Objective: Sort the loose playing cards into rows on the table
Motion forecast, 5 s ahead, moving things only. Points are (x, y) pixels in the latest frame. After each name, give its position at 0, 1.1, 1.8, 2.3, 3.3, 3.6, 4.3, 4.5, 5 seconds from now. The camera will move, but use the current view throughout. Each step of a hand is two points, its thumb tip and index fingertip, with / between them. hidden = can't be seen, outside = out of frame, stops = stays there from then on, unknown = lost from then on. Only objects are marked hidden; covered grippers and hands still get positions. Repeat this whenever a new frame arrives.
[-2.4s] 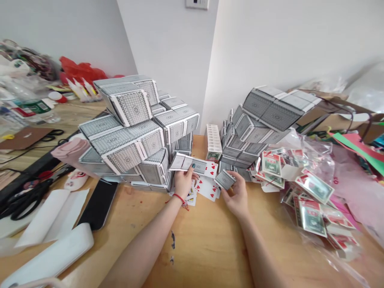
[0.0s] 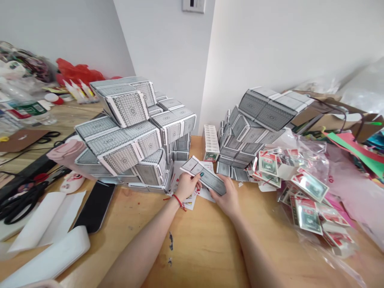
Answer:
chain of interlocked playing cards: (198, 171) (193, 166) (192, 165) (194, 167) (203, 173) (202, 172) (200, 172) (199, 171) (206, 176)
folded grey-backed card: (217, 185) (213, 171) (213, 172) (213, 174) (216, 181) stops
red hearts playing card: (206, 193) (214, 189) (229, 179) (226, 183) (226, 188) (226, 187) (223, 187) stops
left hand: (202, 175)/(201, 183) (195, 168)/(196, 174) (194, 168)/(195, 174) (193, 168)/(195, 174) (198, 172)/(199, 180) (198, 172)/(198, 180) (202, 173)/(199, 181) (201, 172)/(200, 178) (202, 174)/(201, 175)
right hand: (212, 189)/(216, 176) (214, 190)/(218, 186) (238, 180)/(237, 180) (233, 183)/(229, 182) (229, 183)/(226, 185) (228, 183)/(224, 184) (224, 182)/(222, 185) stops

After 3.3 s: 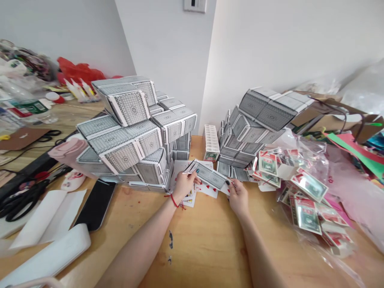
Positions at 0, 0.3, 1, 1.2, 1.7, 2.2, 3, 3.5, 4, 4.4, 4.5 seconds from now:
chain of interlocked playing cards: (203, 172) (202, 172) (200, 171) (199, 170) (205, 175) (205, 172) (200, 188) stops
left hand: (198, 171)/(199, 179) (198, 171)/(198, 179) (202, 173)/(199, 180) (201, 172)/(200, 177) (202, 173)/(201, 174) (201, 172)/(200, 171) (192, 169)/(206, 164) (194, 169)/(207, 163) (199, 167)/(213, 167) stops
right hand: (229, 182)/(225, 184) (228, 182)/(224, 183) (223, 181)/(222, 184) (223, 181)/(221, 184) (224, 181)/(223, 185) (226, 182)/(222, 178) (207, 197)/(204, 194) (201, 201)/(197, 199) (203, 199)/(202, 201) stops

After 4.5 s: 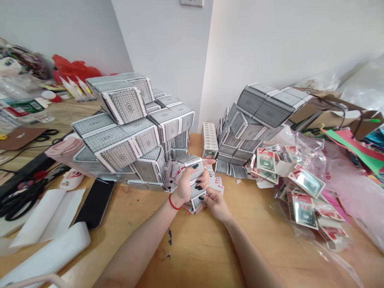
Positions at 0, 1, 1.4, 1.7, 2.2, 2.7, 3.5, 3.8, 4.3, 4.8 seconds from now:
chain of interlocked playing cards: (196, 185) (195, 185) (195, 186) (195, 185) (197, 184) (208, 173) (201, 175) (200, 169) stops
red hearts playing card: hidden hidden hidden hidden hidden (220, 194) (219, 189) (217, 178) hidden hidden
left hand: (197, 166)/(211, 165) (196, 168)/(211, 165) (194, 168)/(209, 165) (195, 170)/(208, 166) (197, 168)/(206, 167) (211, 174)/(208, 167) (204, 177)/(202, 179) (200, 169)/(197, 177) (204, 174)/(207, 177) (202, 178)/(200, 185)
right hand: (200, 196)/(200, 198) (201, 196)/(199, 200) (200, 200)/(195, 198) (200, 198)/(197, 200) (201, 197)/(198, 200) (216, 186)/(209, 195) (212, 185)/(210, 200) (223, 179)/(213, 182) (213, 185)/(210, 186) (210, 185)/(210, 190)

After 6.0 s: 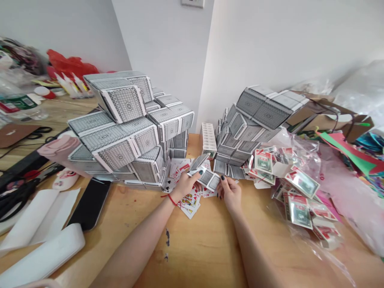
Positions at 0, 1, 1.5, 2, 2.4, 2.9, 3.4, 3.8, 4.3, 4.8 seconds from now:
chain of interlocked playing cards: (204, 172) (198, 167) (201, 174) (204, 182) (199, 194) (196, 193) (193, 192) stops
folded grey-backed card: (238, 173) (231, 175) (214, 181) (220, 177) stops
left hand: (202, 174)/(201, 182) (194, 167)/(201, 171) unknown
right hand: (223, 179)/(219, 184) (226, 180)/(238, 171) (218, 184)/(215, 180) (221, 181)/(221, 179) (220, 182)/(220, 179) (218, 182)/(219, 179) (217, 181)/(217, 178) (219, 182)/(221, 179) (218, 184)/(218, 184) (217, 184)/(217, 181)

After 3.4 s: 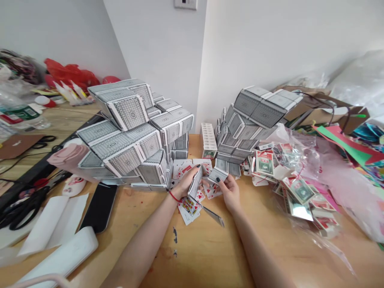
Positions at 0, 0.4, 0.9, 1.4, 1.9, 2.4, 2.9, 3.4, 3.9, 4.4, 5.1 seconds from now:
left hand: (200, 168)/(208, 166) (199, 168)/(206, 167) (200, 168)/(205, 163) (200, 168)/(206, 165) (200, 168)/(206, 165) (201, 168)/(206, 166) (202, 169)/(207, 167) (203, 171)/(209, 170) (204, 172)/(211, 182) (206, 174)/(214, 181) (206, 175)/(213, 171)
right hand: (219, 180)/(219, 176) (221, 180)/(222, 177) (220, 182)/(220, 182) (219, 182)/(219, 179) (219, 181)/(219, 178) (218, 182)/(219, 182) (219, 182)/(218, 183) (220, 182)/(219, 184) (220, 182)/(217, 180) (219, 182)/(215, 181) (217, 183)/(218, 176)

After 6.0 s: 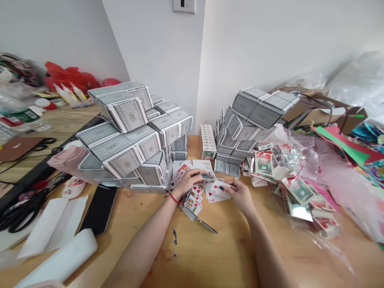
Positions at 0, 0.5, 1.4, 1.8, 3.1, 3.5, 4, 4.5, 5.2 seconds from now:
folded grey-backed card: (208, 176) (207, 174) (208, 178) (208, 177) (201, 177) (202, 174) (200, 173) (204, 173) (201, 170)
red hearts playing card: (220, 189) (223, 180) (216, 181) (218, 181) (204, 184) hidden hidden hidden hidden
left hand: (204, 178)/(209, 175) (202, 174)/(206, 171) (207, 176)/(211, 176) (205, 174)/(210, 174) (197, 169)/(203, 169) (198, 171)/(203, 172) (198, 169)/(203, 170) stops
right hand: (223, 186)/(226, 187) (230, 183)/(228, 180) (225, 188)/(216, 183) (224, 183)/(219, 181) (205, 182)/(202, 173) (207, 173)/(205, 179) (202, 173)/(205, 178) (209, 170)/(205, 165) (238, 176)/(232, 169)

